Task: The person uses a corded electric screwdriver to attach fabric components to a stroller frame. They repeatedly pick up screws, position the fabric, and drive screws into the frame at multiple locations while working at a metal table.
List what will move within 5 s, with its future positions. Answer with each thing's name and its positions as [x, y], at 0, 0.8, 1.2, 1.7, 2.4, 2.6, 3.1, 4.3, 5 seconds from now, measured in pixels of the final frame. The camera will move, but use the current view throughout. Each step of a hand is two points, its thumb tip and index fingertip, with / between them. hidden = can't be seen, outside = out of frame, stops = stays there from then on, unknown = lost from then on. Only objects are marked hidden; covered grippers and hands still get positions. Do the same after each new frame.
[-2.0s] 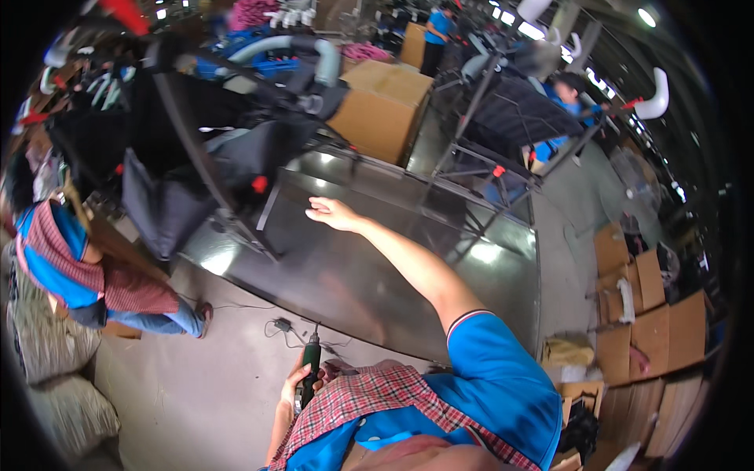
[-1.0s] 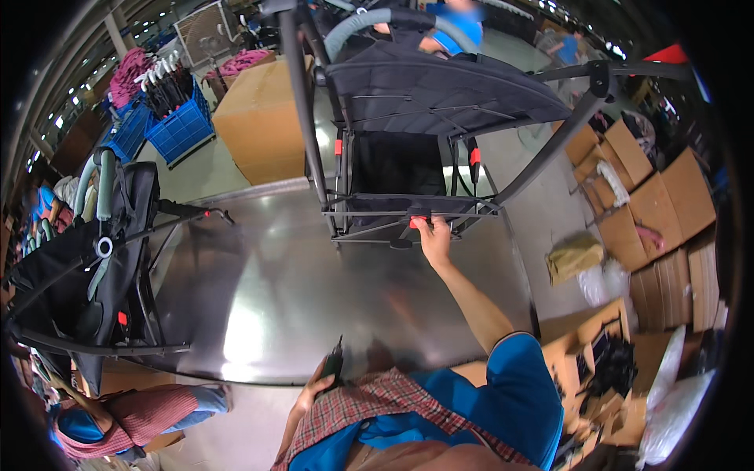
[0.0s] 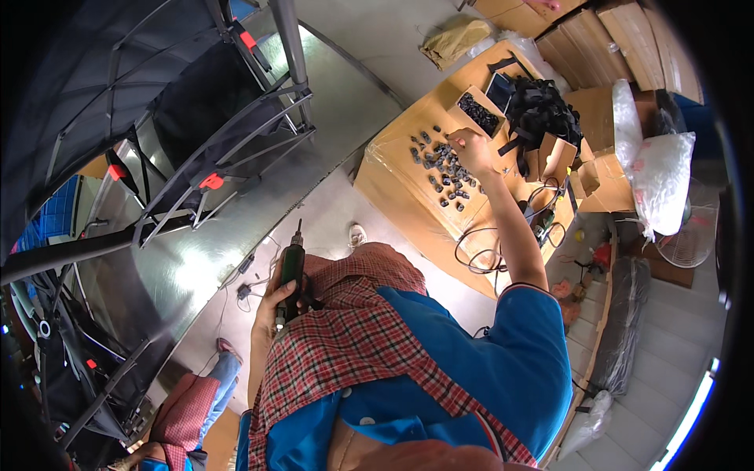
green corded electric screwdriver: [291, 273] [286, 263] [290, 264] [291, 271] [294, 276] [292, 276] [295, 270] [325, 264] [324, 266]
left hand: [294, 285]/[288, 254] [291, 275]/[283, 245] [296, 275]/[285, 241] [296, 283]/[285, 250] [300, 288]/[289, 255] [300, 289]/[289, 256] [304, 287]/[295, 242] [338, 300]/[333, 229] [330, 301]/[329, 231]
right hand: [450, 141]/[450, 137] [506, 167]/[506, 166] [431, 158]/[429, 154] [429, 148]/[428, 145] [426, 125]/[428, 123] [427, 130]/[426, 127] [418, 155]/[418, 151] [374, 201]/[366, 204] [439, 169]/[437, 162]

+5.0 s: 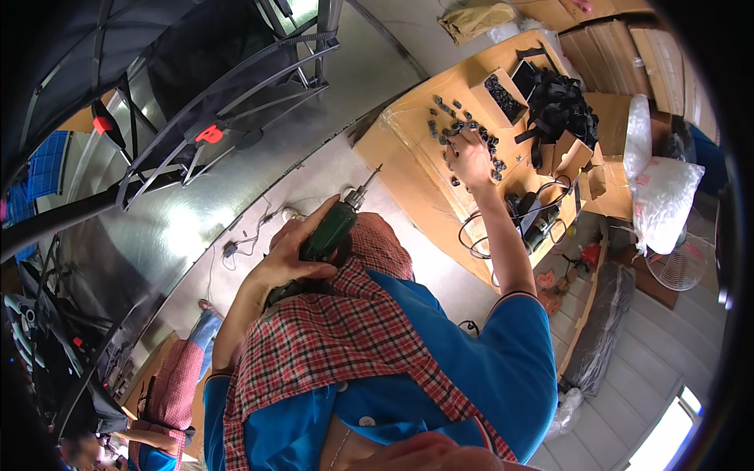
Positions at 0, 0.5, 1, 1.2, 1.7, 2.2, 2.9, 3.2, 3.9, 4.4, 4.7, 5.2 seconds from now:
green corded electric screwdriver: [326, 237] [328, 235] [258, 240] [223, 255] [171, 283] [171, 266] [167, 259] [163, 270] [156, 281] [149, 203] [181, 200] [206, 211]
small black plastic clip: hidden [449, 132] [294, 108] [226, 131] [146, 177] [140, 162] [143, 142] [136, 147] [138, 159] [167, 192] [205, 196] [236, 214]
left hand: [332, 276]/[334, 199] [337, 275]/[336, 198] [278, 285]/[257, 186] [246, 294]/[213, 203] [189, 323]/[159, 233] [197, 300]/[154, 220] [189, 296]/[151, 207] [154, 313]/[161, 208] [163, 330]/[144, 222] [180, 201]/[162, 191] [210, 206]/[197, 194] [234, 228]/[223, 214]
right hand: [453, 146]/[452, 138] [450, 132]/[450, 128] [302, 116]/[290, 100] [237, 133]/[218, 124] [155, 177]/[137, 172] [151, 159]/[133, 161] [154, 135]/[137, 139] [148, 143]/[128, 143] [147, 165]/[135, 157] [176, 192]/[158, 193] [218, 197]/[204, 194] [246, 220]/[231, 205]

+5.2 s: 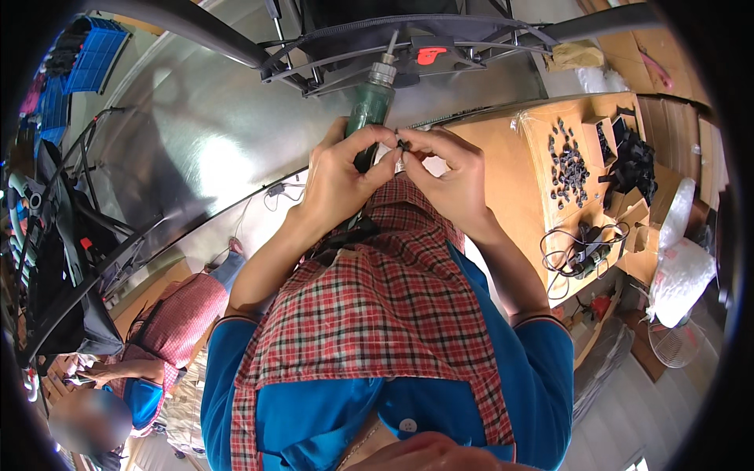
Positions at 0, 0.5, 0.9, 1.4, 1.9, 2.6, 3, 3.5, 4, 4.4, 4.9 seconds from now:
green corded electric screwdriver: [366, 127] [388, 133] [407, 141] [442, 179] [487, 187] [460, 166] [443, 167] [428, 184] [380, 207] [342, 209] [324, 203]
small black plastic clip: [403, 145] [419, 165] [429, 178] [484, 186] [522, 193] [553, 204] hidden hidden hidden hidden hidden
small black plastic clip with screw: hidden hidden hidden hidden hidden hidden [563, 200] [550, 154] [471, 113] [434, 83] [350, 44]
left hand: [394, 158]/[390, 138] [406, 176]/[409, 157] [411, 186]/[420, 168] [437, 217]/[447, 207] [478, 217]/[490, 209] [472, 194]/[478, 178] [453, 197]/[462, 179] [437, 239]/[438, 140] [387, 272]/[398, 152] [358, 275]/[358, 137] [353, 269]/[309, 128]
right hand: [409, 155]/[403, 133] [423, 181]/[419, 160] [432, 188]/[427, 172] [443, 222]/[437, 213] [529, 200]/[522, 192] [551, 208]/[552, 201] [560, 201]/[564, 202] [555, 158]/[552, 154] [480, 108]/[472, 106] [440, 79]/[436, 86] outside

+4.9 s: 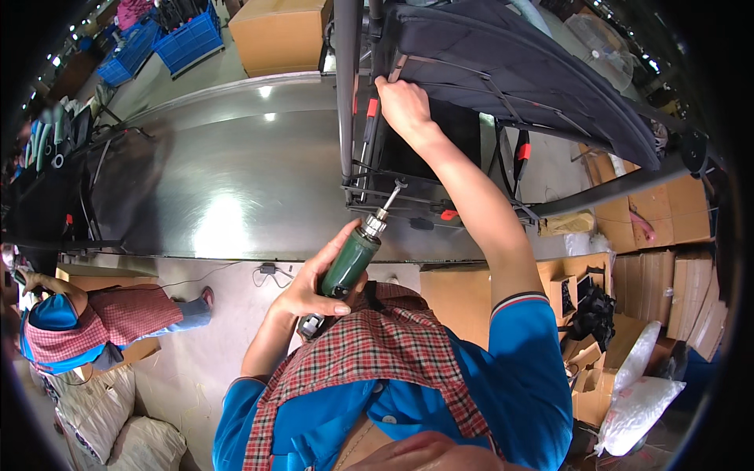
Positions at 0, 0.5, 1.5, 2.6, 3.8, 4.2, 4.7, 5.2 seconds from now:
green corded electric screwdriver: [348, 267] [355, 207] [355, 165] [412, 248] [469, 281] [468, 276] [453, 258] [438, 249]
small black plastic clip with screw: [401, 184] [372, 88] [361, 85] hidden hidden hidden hidden hidden
small black plastic clip with screw: hidden hidden hidden [542, 263] [530, 241] [530, 234] [516, 194] [493, 180]
left hand: [350, 312]/[356, 221] [386, 231]/[345, 162] [389, 179]/[341, 131] [432, 280]/[441, 217] [492, 318]/[500, 251] [483, 310]/[499, 242] [474, 297]/[478, 216] [464, 284]/[457, 207]
right hand: [382, 91]/[382, 84] [374, 96]/[387, 98] [367, 88]/[369, 91] [541, 263]/[541, 260] [535, 238]/[530, 240] [534, 230]/[530, 233] [523, 131]/[521, 121] [517, 132]/[519, 124]

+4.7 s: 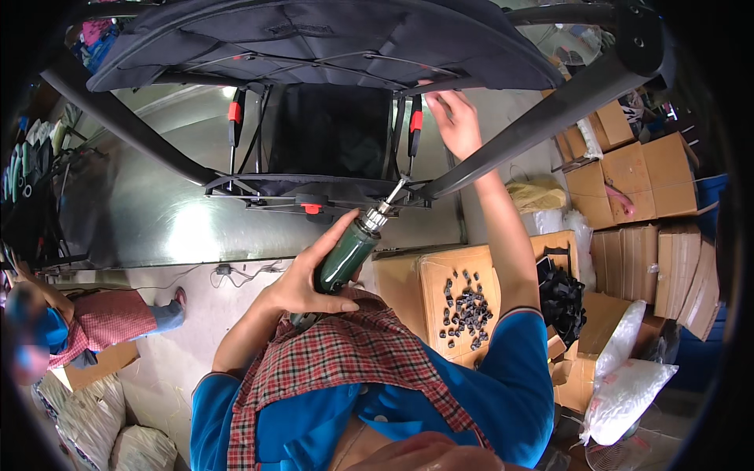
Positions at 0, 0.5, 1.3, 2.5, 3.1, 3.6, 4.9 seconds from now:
green corded electric screwdriver: [344, 259] [327, 250] [376, 165] [387, 162] [207, 264] [210, 176] [268, 326]
black stroller frame with fabric seat: [330, 88] [330, 88] [330, 88] [330, 88] [324, 90] [325, 84] [329, 107]
small black plastic clip with screw: [405, 178] [373, 165] [404, 100] [401, 89] hidden hidden hidden
left hand: [355, 308]/[354, 211] [342, 293]/[330, 203] [404, 189]/[373, 128] [407, 178]/[385, 130] [174, 282]/[188, 221] [241, 106]/[254, 133] [283, 315]/[279, 299]
right hand: [429, 99]/[425, 87] [430, 102]/[430, 92] [398, 93]/[414, 96] [412, 96]/[413, 90] [419, 118]/[411, 120] [424, 110]/[418, 119] [464, 265]/[464, 263]

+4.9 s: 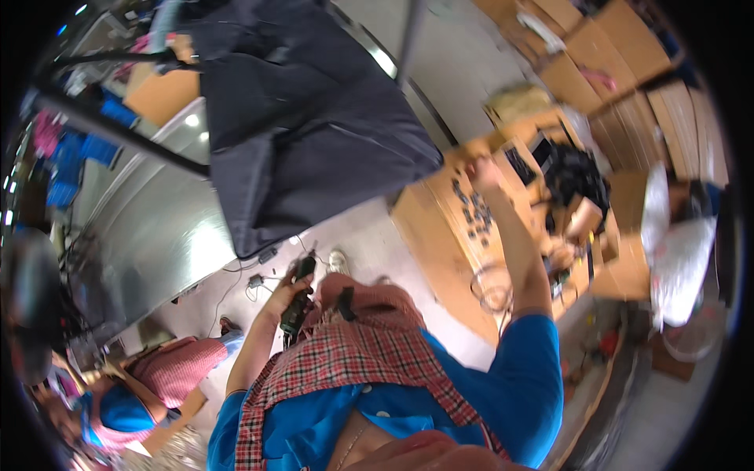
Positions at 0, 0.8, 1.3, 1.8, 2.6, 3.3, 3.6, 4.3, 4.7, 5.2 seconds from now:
green corded electric screwdriver: [299, 290] [186, 279] [154, 230] [127, 217] [119, 227] [113, 235] [107, 236] [83, 186] [83, 180] [87, 179]
black stroller frame with fabric seat: [289, 82] [289, 82] [289, 82] [289, 82] [289, 82] [89, 112] [78, 129] [79, 136] [78, 137] [92, 131]
small black plastic clip with screw: [469, 168] [404, 79] [226, 92] [151, 105] [154, 121] [141, 123] [124, 126] [76, 78] [79, 66] [85, 51]
left hand: [311, 276]/[305, 266] [204, 300]/[172, 230] [199, 277]/[194, 162] [156, 270]/[172, 153] [149, 281]/[144, 170] [148, 283]/[139, 173] [143, 278]/[132, 174] [116, 218]/[100, 124] [122, 207]/[94, 119] [99, 204]/[110, 106]
right hand: [469, 170]/[468, 170] [406, 90]/[407, 74] [236, 98]/[222, 83] [169, 112]/[138, 103] [336, 81]/[358, 48] [127, 20]/[106, 24] [115, 19]/[96, 15] [101, 38]/[87, 35] [103, 33]/[89, 32] [121, 28]/[110, 20]

